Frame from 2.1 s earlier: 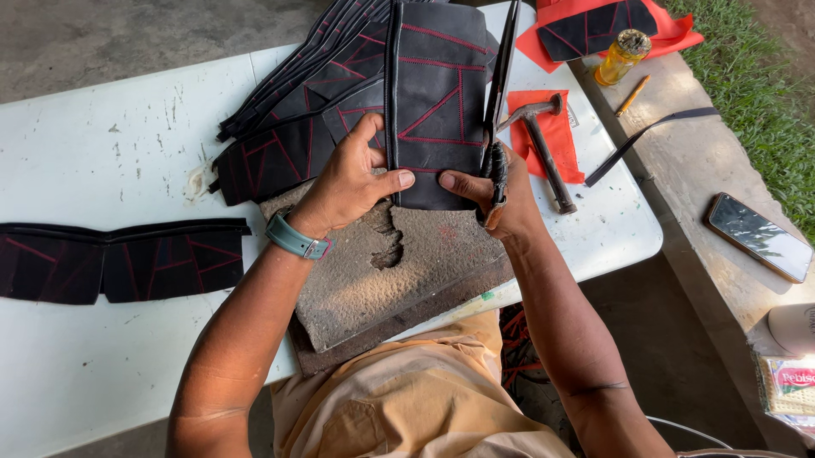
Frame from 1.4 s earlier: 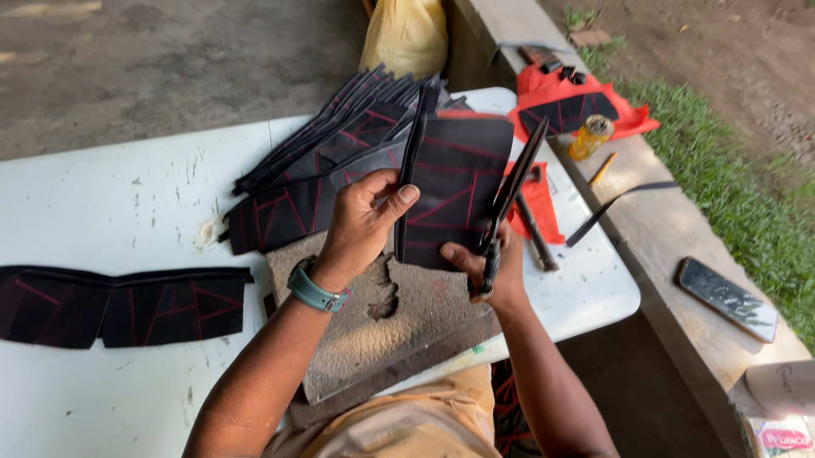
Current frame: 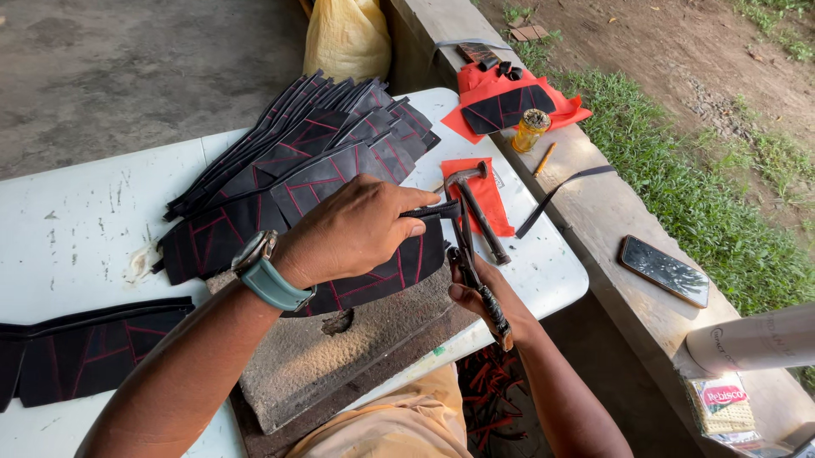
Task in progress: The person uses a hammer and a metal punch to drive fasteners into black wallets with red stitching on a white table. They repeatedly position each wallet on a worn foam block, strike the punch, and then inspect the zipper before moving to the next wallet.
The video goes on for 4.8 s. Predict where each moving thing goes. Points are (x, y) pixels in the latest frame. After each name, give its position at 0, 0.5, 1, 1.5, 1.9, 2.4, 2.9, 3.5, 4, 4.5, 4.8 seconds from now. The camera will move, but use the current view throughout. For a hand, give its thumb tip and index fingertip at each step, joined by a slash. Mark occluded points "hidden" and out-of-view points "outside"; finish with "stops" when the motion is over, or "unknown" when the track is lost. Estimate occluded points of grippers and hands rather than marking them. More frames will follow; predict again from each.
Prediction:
black wallet panel with red stitching: (376, 265) (380, 268) (381, 267) (356, 297) (339, 301) (360, 306) (293, 312) (305, 327) (311, 314) stops
large metal scissors: (470, 267) (469, 268) (472, 261) (522, 224) (520, 243) stops
claw hammer: (476, 210) (476, 210) (476, 210) (476, 210) (476, 210) (476, 210) (476, 210) (469, 188) (478, 200) stops
worn gray block: (344, 328) (344, 328) (344, 328) (344, 328) (344, 328) (344, 328) (344, 328) (344, 328) (341, 292) (339, 293) (351, 295)
left hand: (426, 230)/(437, 198) (429, 234)/(439, 205) (431, 237)/(440, 210) (393, 246)/(393, 228) (312, 294)/(294, 267) (318, 325)/(306, 307) (249, 280)/(299, 257) (311, 314)/(318, 279) (242, 308)/(220, 298) (232, 280)/(207, 267) (246, 171)/(212, 149)
right hand: (446, 288)/(460, 282) (448, 284)/(466, 280) (457, 285)/(477, 290) (520, 256)/(536, 237) (534, 260)/(550, 230) (391, 287)/(403, 237) (309, 422)/(309, 415) (473, 219)/(483, 195) (443, 316)/(455, 260) (435, 325)/(445, 266) (380, 256)/(395, 199)

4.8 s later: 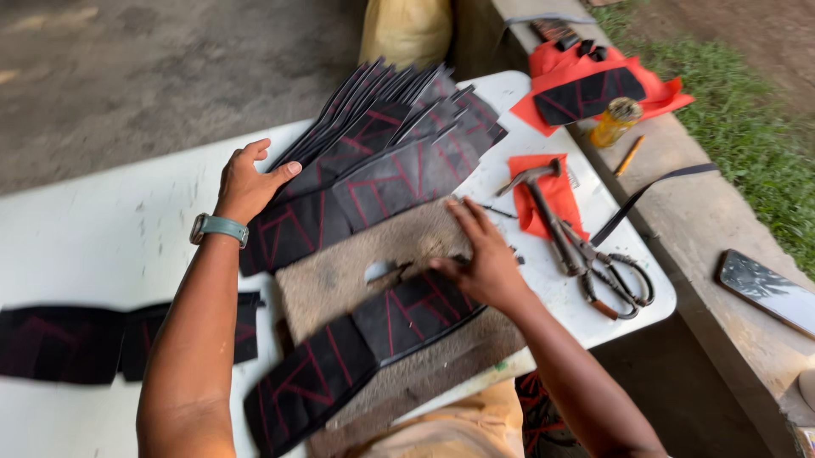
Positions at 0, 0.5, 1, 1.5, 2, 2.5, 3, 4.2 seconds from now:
worn gray block: (395, 299) (395, 299) (395, 299) (395, 299) (372, 277) (379, 276) (381, 273) (400, 304)
stack of black wallet panels: (376, 159) (391, 143) (393, 138) (373, 139) (348, 195) stops
left hand: (296, 166)/(262, 142) (353, 124)/(327, 127) (376, 116)/(361, 122) (284, 166)/(265, 142) (341, 433)/(289, 359) (323, 400)/(296, 336) (319, 387)/(295, 323) outside/(284, 342)
right hand: (433, 265)/(452, 203) (410, 227)/(426, 174) (404, 216)/(419, 169) (461, 263)/(472, 212) (481, 351)/(490, 261) (479, 357)/(501, 277) (479, 350)/(496, 270) (490, 386)/(516, 310)

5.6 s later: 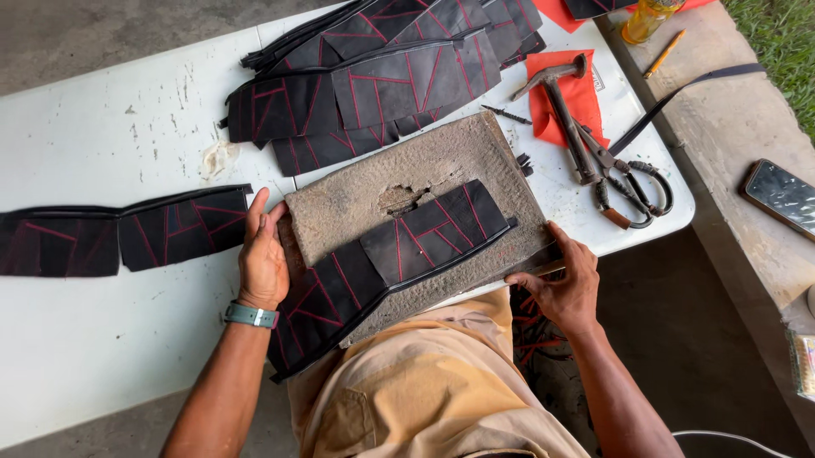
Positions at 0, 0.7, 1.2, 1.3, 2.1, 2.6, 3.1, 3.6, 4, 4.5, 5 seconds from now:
black wallet panel with red stitching: (376, 263) (376, 263) (376, 263) (376, 263) (410, 232) (409, 232) (410, 232) (417, 225) (423, 220) stops
claw hammer: (564, 117) (564, 117) (552, 101) (577, 87) (658, 127) (646, 160) (598, 194) (597, 190) (597, 163) (585, 175) (566, 192)
worn gray block: (414, 223) (415, 185) stops
left hand: (262, 219)/(265, 191) (372, 254)/(340, 208) (442, 359)/(450, 295) (438, 366)/(451, 296) (398, 293)/(405, 241) (394, 302)/(408, 251) (394, 299)/(411, 251) (408, 289)/(419, 245) (419, 278)/(425, 239) (416, 252)/(428, 231) (418, 246)/(433, 225)
right hand: (505, 281)/(549, 224) (587, 144)/(606, 130) (564, 132)/(569, 110) (578, 116)/(582, 98) (622, 136)/(633, 134) (616, 172)/(641, 181) (595, 188)/(608, 202) (599, 189)/(598, 199) (583, 171)/(599, 185) (576, 179)/(574, 180) (561, 196)/(551, 190)

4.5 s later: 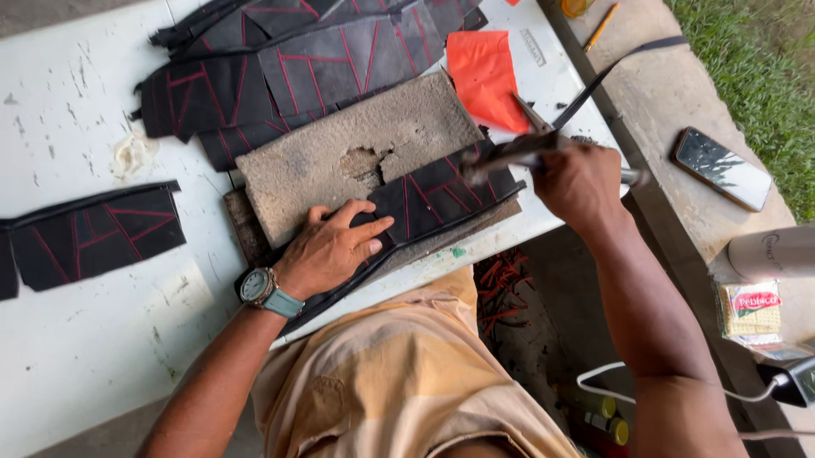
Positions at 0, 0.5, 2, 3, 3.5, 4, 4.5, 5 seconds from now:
black wallet panel with red stitching: (387, 219) (389, 216) (412, 206) (409, 210) (404, 217) (413, 217) (429, 214) (442, 209)
claw hammer: (541, 158) (524, 176) (508, 163) (494, 188) (457, 197) (447, 189) (446, 197) (434, 213)
left hand: (377, 243)/(388, 220) (378, 237)/(392, 214) (378, 238)/(391, 216) (309, 246)/(311, 206) (310, 252)/(315, 213) (316, 251)/(317, 216) (326, 243)/(327, 206) (345, 231)/(345, 198)
right hand: (532, 161)/(529, 162) (519, 179)/(509, 173) (506, 175)/(510, 182) (480, 186)/(473, 170) (465, 199)/(471, 199) (441, 195)/(429, 176) (440, 200)/(418, 186) (423, 214)/(413, 200)

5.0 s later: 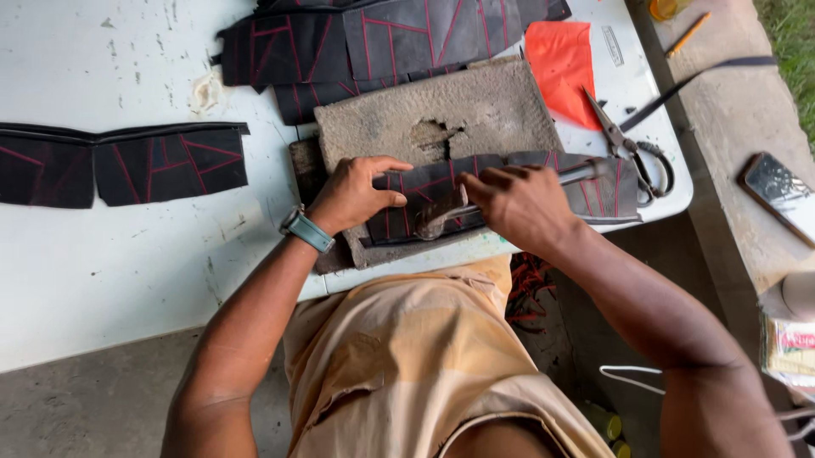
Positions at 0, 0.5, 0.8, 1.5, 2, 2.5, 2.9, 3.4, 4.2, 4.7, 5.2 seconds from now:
black wallet panel with red stitching: (499, 193) (497, 192) (499, 199) (501, 182) (493, 179) (477, 180) (467, 181) (460, 187) (467, 183) (501, 156) (494, 164)
claw hammer: (497, 193) (445, 181) (464, 194) (483, 193) (520, 166) (552, 169) (578, 152) (594, 170) (675, 117) (679, 138) (690, 144)
left hand: (400, 201)/(405, 168) (408, 202)/(406, 171) (400, 199)/(406, 169) (385, 200)/(390, 167) (377, 204)/(381, 170) (359, 210)/(364, 174) (347, 217)/(351, 183) (331, 216)/(333, 182) (336, 221)/(337, 187) (479, 241)/(477, 191) (335, 278)/(313, 240)
right hand: (484, 194)/(476, 179) (438, 188)/(436, 172) (449, 189)/(436, 173) (479, 184)/(460, 161) (507, 169)/(489, 156) (525, 169)/(509, 153) (550, 161)/(533, 144) (568, 168)/(551, 152) (643, 126)/(654, 101) (619, 156)/(627, 120) (487, 226)/(488, 185)

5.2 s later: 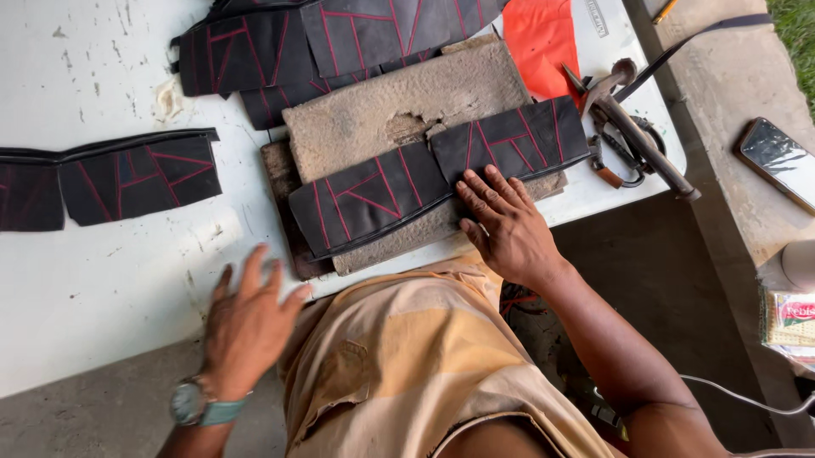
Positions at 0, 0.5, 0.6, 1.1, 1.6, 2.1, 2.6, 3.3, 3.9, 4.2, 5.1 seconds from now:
claw hammer: (630, 130) (630, 130) (630, 130) (630, 130) (630, 130) (630, 130) (630, 130) (630, 107) (760, 89) outside (735, 93)
thin metal punch: hidden hidden hidden hidden hidden (518, 44) (516, 83) (528, 116) (533, 119) (547, 133) (565, 96)
left hand: (316, 289)/(292, 253) (415, 257)/(406, 209) (413, 256)/(405, 209) (384, 272)/(383, 228) (396, 271)/(392, 224) (367, 240)/(358, 206) (532, 108)/(538, 100) (545, 135)/(535, 134) (545, 139)/(537, 137) (550, 150)/(545, 135) (595, 112)/(572, 117)
right hand: (465, 224)/(464, 182) (487, 222)/(487, 182) (529, 195)/(532, 158) (538, 203)/(538, 166) (501, 26)/(514, 20) (509, 3)/outside (557, 104)/(556, 104) (625, 139)/(635, 114) (712, 86)/(728, 92) (719, 70)/(717, 73) (694, 108)/(713, 96)

